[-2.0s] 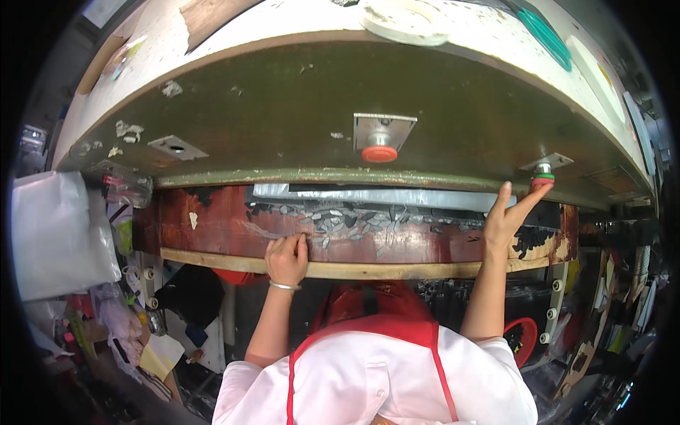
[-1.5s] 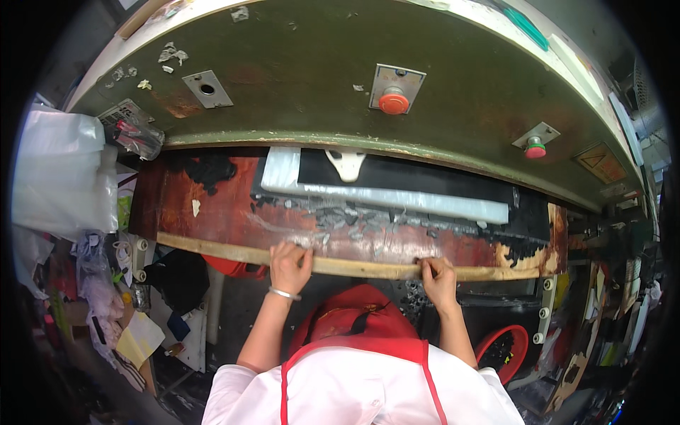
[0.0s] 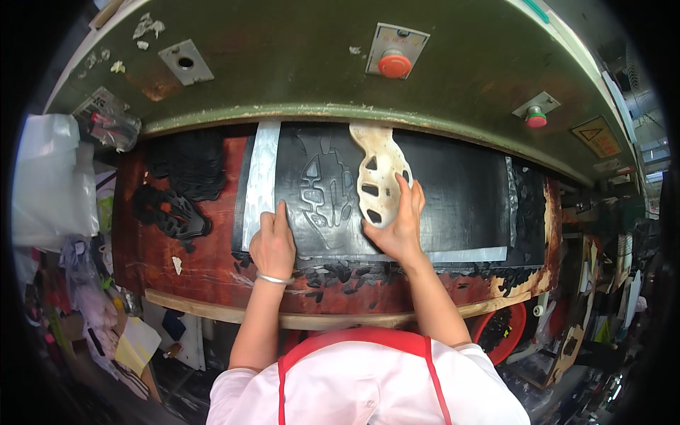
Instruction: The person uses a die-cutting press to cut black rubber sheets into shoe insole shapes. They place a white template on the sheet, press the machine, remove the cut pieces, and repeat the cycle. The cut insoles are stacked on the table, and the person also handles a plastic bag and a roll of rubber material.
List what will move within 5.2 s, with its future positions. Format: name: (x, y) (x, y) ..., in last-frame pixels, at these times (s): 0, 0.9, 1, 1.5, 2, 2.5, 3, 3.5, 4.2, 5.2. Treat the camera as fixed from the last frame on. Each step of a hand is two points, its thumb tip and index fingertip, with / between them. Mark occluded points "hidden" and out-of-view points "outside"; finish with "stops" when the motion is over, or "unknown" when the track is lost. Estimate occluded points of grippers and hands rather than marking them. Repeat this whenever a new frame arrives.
white insole-shaped cutting die: (379, 172) (364, 150) (364, 150) (364, 150) (380, 192) (423, 207) (401, 195) (405, 190) (401, 164) (401, 164)
red wooden sliding press table: (345, 250) (345, 250) (369, 195) (353, 240) (346, 253) (346, 253) (346, 253) (346, 253) (346, 253) (357, 253)
left hand: (283, 228)/(281, 207) (303, 203)/(301, 201) (305, 207)/(302, 207) (311, 259)/(308, 262) (320, 264)/(317, 241) (327, 261)/(327, 244) (439, 221)/(439, 206) (383, 290)/(381, 286) (307, 216)/(306, 213) (307, 261)/(307, 256)
right hand: (368, 221)/(400, 176) (484, 154)/(514, 152) (448, 195)/(462, 184) (424, 219)/(440, 199) (379, 259)/(413, 208) (419, 273)/(456, 236) (400, 274)/(444, 250) (406, 253)/(444, 230) (492, 116)/(540, 128) (428, 213)/(461, 178)

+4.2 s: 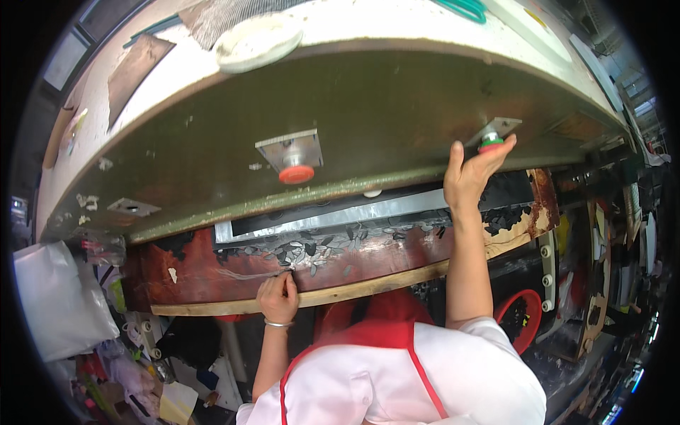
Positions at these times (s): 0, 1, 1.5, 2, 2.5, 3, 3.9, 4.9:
white insole-shaped cutting die: (372, 193) (372, 193) (398, 250) (463, 261) (422, 210) (420, 202) (415, 184) (528, 303)
red wooden sliding press table: (345, 257) (351, 284) (353, 315) (353, 315) (353, 295) (355, 243) (351, 258) (374, 307)
left hand: (288, 276)/(287, 274) (298, 316)/(297, 312) (313, 334)/(307, 314) (307, 335)/(304, 316) (297, 291)/(292, 274) (295, 268)/(294, 261) (328, 311)/(324, 304) (349, 336)/(348, 318)
right hand: (450, 139)/(512, 137) (399, 255)/(426, 215) (397, 322)/(428, 274) (441, 326)/(478, 298) (432, 233)/(464, 209) (454, 131)/(514, 126) (402, 293)/(407, 286) (521, 338)/(535, 303)

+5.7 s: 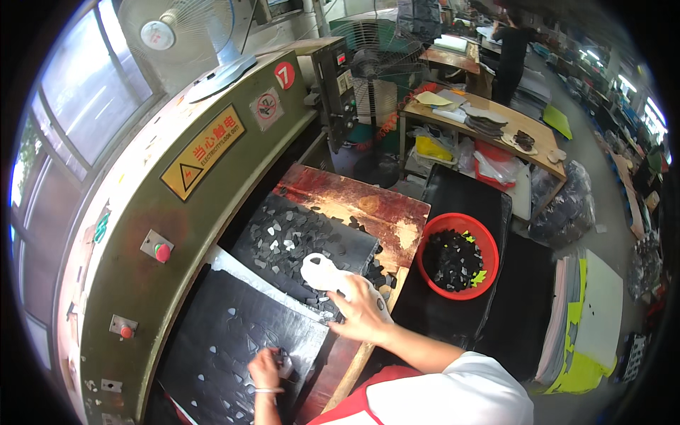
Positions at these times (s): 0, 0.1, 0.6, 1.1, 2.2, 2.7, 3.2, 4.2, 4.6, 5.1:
large black rubber sheet: (239, 345) (224, 349) (243, 358) (252, 353) (250, 350) (253, 353) (248, 356) (243, 353) (253, 353) (250, 360)
bunch of black rubber cutouts: (260, 345) (247, 343) (259, 330) (115, 328) (254, 362) (121, 355) (236, 396) (227, 403) (159, 394) outside
left hand: (266, 352)/(275, 352) (234, 346)/(251, 348) (263, 349)/(275, 340) (88, 323)/(99, 317) (261, 365)/(269, 361) (93, 350)/(102, 344) (283, 407)/(274, 399) (243, 398)/(251, 393) (127, 396)/(131, 391) (199, 422)/(193, 419)
right hand: (333, 322)/(332, 289) (292, 348)/(291, 320) (269, 354)/(279, 352) (305, 343)/(305, 347) (275, 371)/(276, 373) (290, 369)/(291, 369) (289, 397)/(283, 392) (251, 395)/(266, 403) (281, 387)/(290, 396) (291, 422)/(285, 417)

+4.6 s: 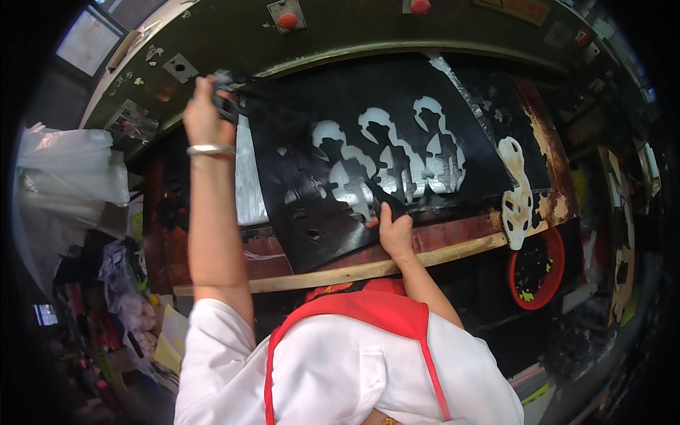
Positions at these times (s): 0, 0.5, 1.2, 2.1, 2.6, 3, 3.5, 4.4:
large black rubber sheet: (367, 154) (364, 157) (382, 148) (362, 144) (365, 138) (365, 132) (391, 134) (365, 158)
bunch of black rubber cutouts: (250, 101) (223, 130) (262, 181) (260, 182) (79, 178) (108, 199) (181, 215) (185, 217)
left hand: (201, 78)/(213, 77) (278, 159)/(275, 150) (228, 176)/(237, 169) (223, 151)/(232, 156) unknown
right hand: (381, 203)/(372, 218) (360, 243)/(350, 233) (328, 233)/(321, 228) (337, 219)/(333, 232) (357, 222)/(354, 235) (364, 250)/(364, 236) (455, 214)/(444, 213) (500, 232)/(527, 212)

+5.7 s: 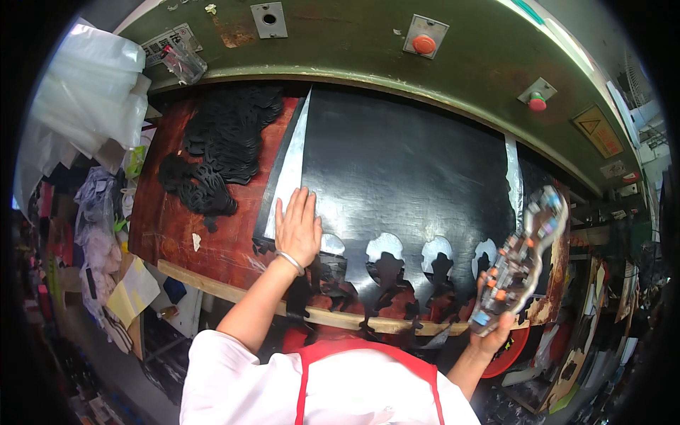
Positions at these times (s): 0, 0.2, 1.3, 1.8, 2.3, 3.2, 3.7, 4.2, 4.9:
white insole-shaped cutting die: (518, 263) (386, 166) (361, 124) (361, 124) (361, 124) (428, 153) (415, 126) stops
large black rubber sheet: (404, 202) (404, 202) (410, 158) (434, 163) (427, 176) (404, 196) (407, 169) (413, 142) (433, 165)
red wooden sliding press table: (356, 250) (356, 250) (356, 250) (414, 194) (418, 208) (354, 230) (365, 203) (391, 170) (337, 168)
left hand: (315, 222)/(310, 197) (318, 224)/(311, 193) (315, 166)/(305, 173) (298, 165)/(293, 168) (283, 207)/(279, 202) (303, 261)/(301, 264) (308, 199)/(303, 206) (319, 136)/(310, 148) (330, 196)/(325, 202)
right hand: (507, 314)/(512, 275) (388, 233)/(415, 196) (512, 106)/(553, 126) (506, 201)/(503, 211) (427, 144)/(447, 124) (421, 212)/(447, 164) (442, 128)/(481, 117) (518, 117)/(555, 125) (532, 210)/(541, 213)

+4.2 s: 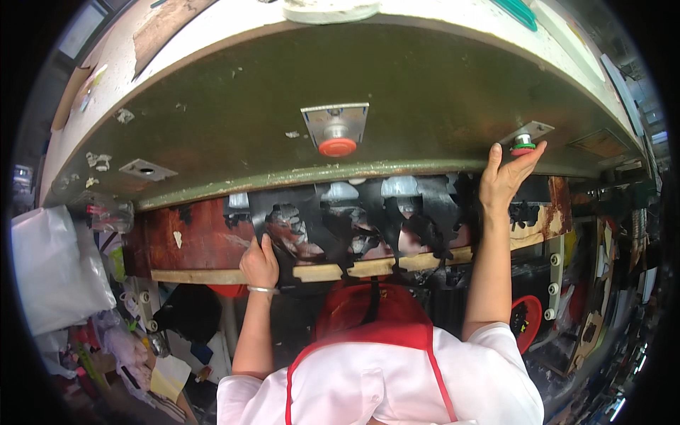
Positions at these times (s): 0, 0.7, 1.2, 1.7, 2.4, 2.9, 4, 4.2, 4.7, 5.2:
white insole-shaped cutting die: (356, 213) (356, 213) (354, 268) (470, 287) (462, 282) stops
large black rubber sheet: (367, 202) (391, 233) (367, 269) stops
red wooden sliding press table: (351, 239) (303, 236) (342, 295) stops
bunch of black rubber cutouts: hidden hidden hidden (356, 292) (355, 290) (205, 179) (310, 297) (298, 312) (289, 305) (133, 260)
left hand: (266, 233)/(263, 242) (296, 289)/(295, 292) (317, 312)/(311, 296) (307, 332)/(302, 316) (364, 306)/(363, 300) (154, 182)/(173, 187) (298, 305)/(305, 304) (290, 316)/(303, 314) (257, 291)/(269, 290) (88, 272)/(97, 261)
right hand: (490, 148)/(539, 146) (515, 239)/(526, 237) (371, 291)/(383, 259) (458, 307)/(486, 285) (383, 341)/(388, 334) (354, 342)/(366, 318) (356, 350)/(362, 332) (304, 338)/(323, 329) (341, 310)/(340, 317) (353, 302)/(348, 311)

